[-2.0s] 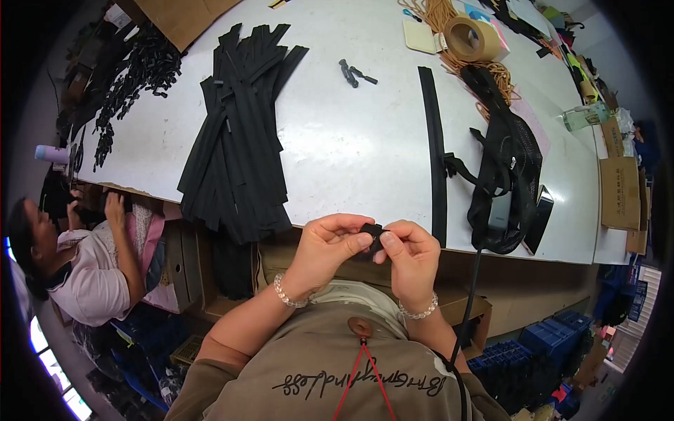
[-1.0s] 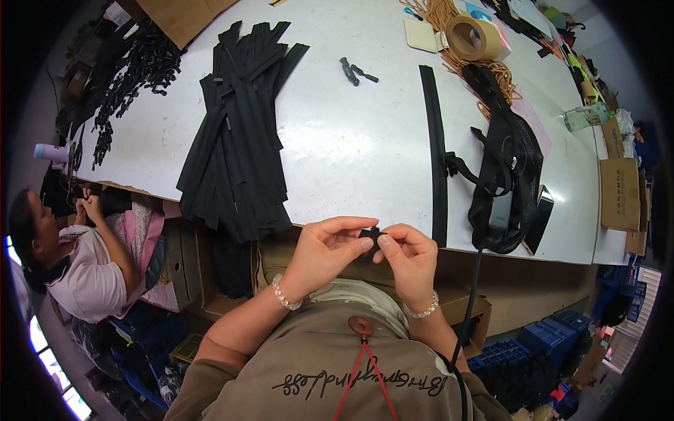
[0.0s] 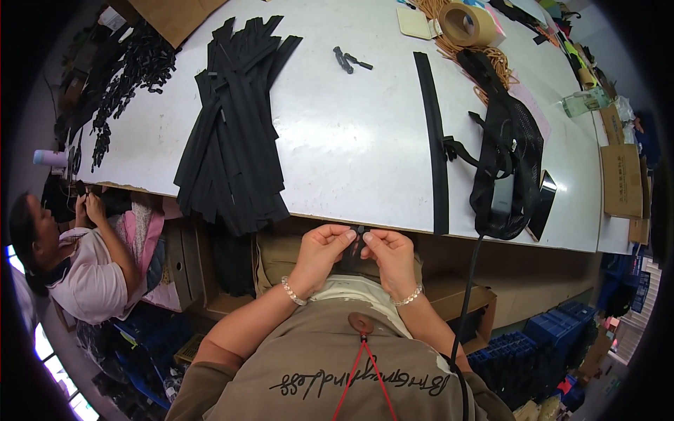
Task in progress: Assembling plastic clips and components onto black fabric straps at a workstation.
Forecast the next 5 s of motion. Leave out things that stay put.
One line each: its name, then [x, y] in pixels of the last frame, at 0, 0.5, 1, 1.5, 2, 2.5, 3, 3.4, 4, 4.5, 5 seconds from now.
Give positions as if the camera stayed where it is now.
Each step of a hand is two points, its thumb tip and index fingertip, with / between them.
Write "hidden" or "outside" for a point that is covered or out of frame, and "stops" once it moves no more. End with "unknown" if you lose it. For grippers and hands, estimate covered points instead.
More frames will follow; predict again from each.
black zipper strip: [355, 250] [355, 251] [355, 250] [360, 248] [357, 246] [355, 248] [355, 250] [358, 254] [359, 238] [357, 255] [352, 270]
left hand: [351, 235]/[353, 234] [353, 234]/[355, 235] [353, 231]/[356, 232] [353, 246]/[354, 239] [353, 242]/[353, 239] [349, 233]/[354, 232] [349, 233]/[355, 232] [360, 234]/[365, 226] [368, 197]/[366, 207] [364, 194]/[360, 213] [361, 207]/[357, 226]
right hand: [369, 236]/[367, 235] [369, 237]/[367, 236] [369, 234]/[369, 233] [369, 250]/[369, 243] [369, 245]/[368, 241] [368, 235]/[366, 236] [367, 237]/[366, 236] [385, 228]/[380, 217] [363, 215]/[351, 221] [361, 227]/[352, 228] [358, 240]/[345, 241]

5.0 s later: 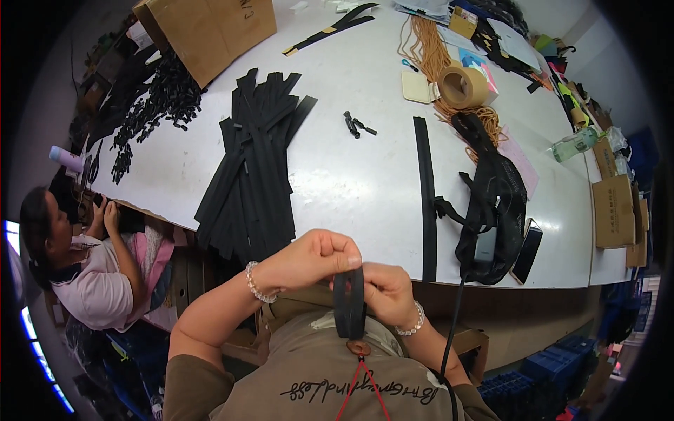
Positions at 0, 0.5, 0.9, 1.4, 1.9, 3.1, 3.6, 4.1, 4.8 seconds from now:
black zipper strip: [350, 309] [343, 312] [342, 312] [348, 288] [352, 286] [236, 157] hidden hidden hidden
black zipper strip: [428, 197] [428, 197] [428, 197] [428, 197] [428, 197] [428, 197] [424, 198] [356, 247] [367, 270]
left hand: [360, 259]/[356, 274] [354, 269]/[350, 282] [354, 262]/[351, 277] [335, 240]/[349, 252] [359, 264]/[366, 261] [227, 132]/[234, 144] [337, 180]/[338, 162] [383, 225]/[391, 225] [360, 290]/[372, 288]
right hand: [356, 285]/[345, 286] [354, 288]/[349, 295] [349, 285]/[341, 286] [353, 302]/[346, 302] [356, 291]/[346, 294] [405, 227]/[414, 207] [424, 192]/[432, 187] [384, 262]/[393, 249] [430, 226]/[424, 230]

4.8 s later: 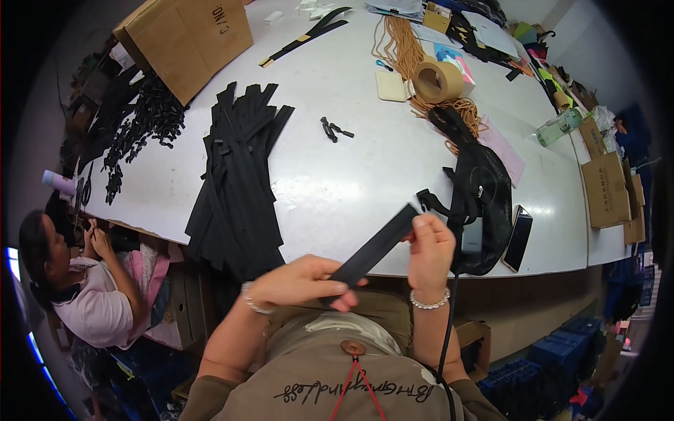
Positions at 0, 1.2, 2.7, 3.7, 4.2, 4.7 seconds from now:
black zipper strip: [353, 269] [346, 281] [363, 276] [385, 289] [385, 305] [376, 305]
black zipper slider with pull: hidden hidden hidden [352, 166] [354, 223] [372, 249]
left hand: [348, 289]/[360, 287] [365, 247]/[377, 245] [345, 209]/[344, 221] [349, 167]/[354, 166] [354, 228]/[354, 210] [369, 258]/[367, 246]
right hand: [413, 222]/[407, 226] [390, 259]/[376, 248] [370, 228]/[369, 228] [387, 238]/[385, 222] [380, 253]/[376, 244] [386, 247]/[384, 240]

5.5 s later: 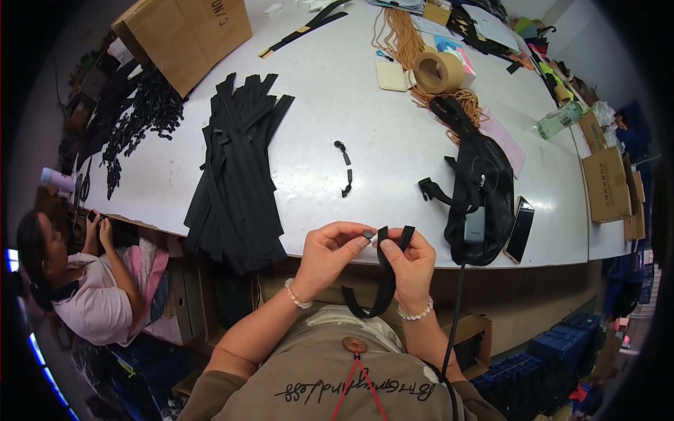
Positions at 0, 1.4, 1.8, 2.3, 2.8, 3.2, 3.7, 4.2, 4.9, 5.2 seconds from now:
black zipper strip: [384, 295] [385, 305] [381, 306] [374, 309] [377, 310] [375, 310] [376, 308] [377, 309] [373, 309] [370, 309]
left hand: [365, 240]/[370, 227] [361, 245]/[370, 237] [357, 251]/[367, 235] [356, 254]/[366, 237] stops
right hand: [385, 243]/[387, 235] [376, 257]/[377, 262] [370, 259]/[369, 263] [372, 257]/[372, 267] [375, 257]/[375, 270] [372, 255]/[372, 269] [375, 254]/[377, 270] [376, 255]/[376, 270] [370, 255]/[370, 269] [369, 253]/[371, 268]

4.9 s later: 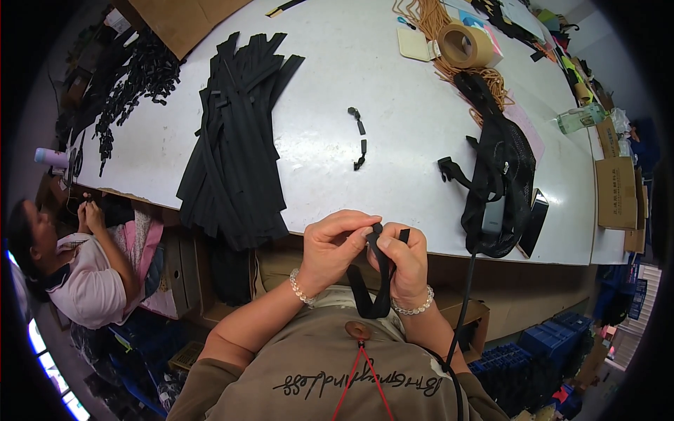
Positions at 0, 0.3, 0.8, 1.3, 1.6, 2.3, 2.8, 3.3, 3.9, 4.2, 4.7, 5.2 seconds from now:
black zipper strip: [382, 300] [379, 300] [381, 298] [383, 297] [365, 286] [370, 286] [372, 288] [378, 294] [376, 297] [376, 297] [374, 299] [364, 289]
black zipper slider with pull: [377, 227] [376, 226] [372, 224] [372, 225] [367, 218] [364, 220] [372, 234] [385, 230] [385, 247] [384, 248] [382, 251] [378, 239]
left hand: [369, 231]/[377, 220] [367, 231]/[376, 220] [365, 234]/[373, 221] [363, 232]/[371, 221] [358, 227]/[367, 213] [357, 226]/[369, 214] [368, 250]/[374, 229] [379, 262]/[378, 257] [375, 265]/[375, 259] [374, 264]/[373, 260] [374, 263]/[366, 262] [370, 248]/[365, 253]
right hand: [383, 239]/[382, 256] [382, 236]/[384, 254] [376, 236]/[381, 252] [378, 235]/[379, 251] [364, 233]/[365, 244] [380, 239]/[380, 234] [380, 240]/[374, 230] [396, 238]/[393, 227] [393, 255]/[395, 242] [391, 257]/[393, 244] [388, 257]/[391, 247] [395, 243]/[380, 234]

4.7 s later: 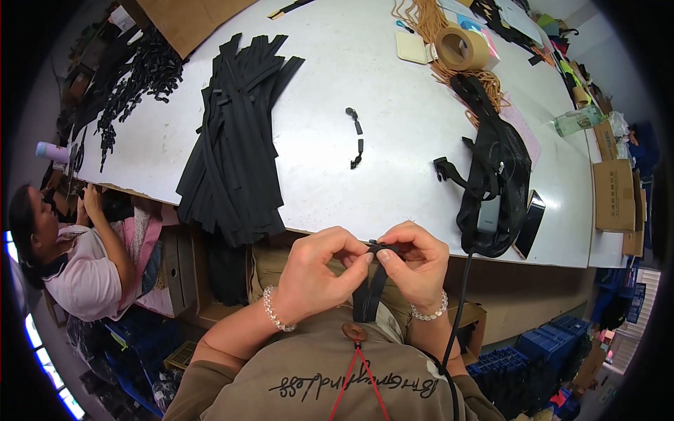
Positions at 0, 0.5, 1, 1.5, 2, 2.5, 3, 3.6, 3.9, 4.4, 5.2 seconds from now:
black zipper strip: [368, 295] [359, 285] [361, 285] [361, 298] [361, 298] [360, 297] [358, 295] stops
black zipper slider with pull: [376, 246] [373, 235] [371, 233] [375, 242] [373, 241] [375, 243] [378, 251] [380, 249] [378, 251] [378, 253] hidden
left hand: [368, 259]/[360, 257] [365, 244]/[360, 249] [366, 244]/[362, 244] [370, 257]/[360, 252] [369, 255]/[358, 252] [368, 254]/[359, 251] [367, 257]/[363, 251] [370, 252]/[369, 248] [366, 251]/[366, 251] [365, 257]/[363, 254] [363, 257]/[359, 257]
right hand: [382, 253]/[385, 243] [389, 239]/[375, 230] [382, 240]/[377, 226] [385, 246]/[382, 235] [382, 248]/[380, 235] [381, 250]/[380, 238] [379, 258]/[384, 246] [379, 256]/[385, 246] [377, 259]/[382, 247] [380, 261]/[384, 247] [375, 263]/[380, 252]

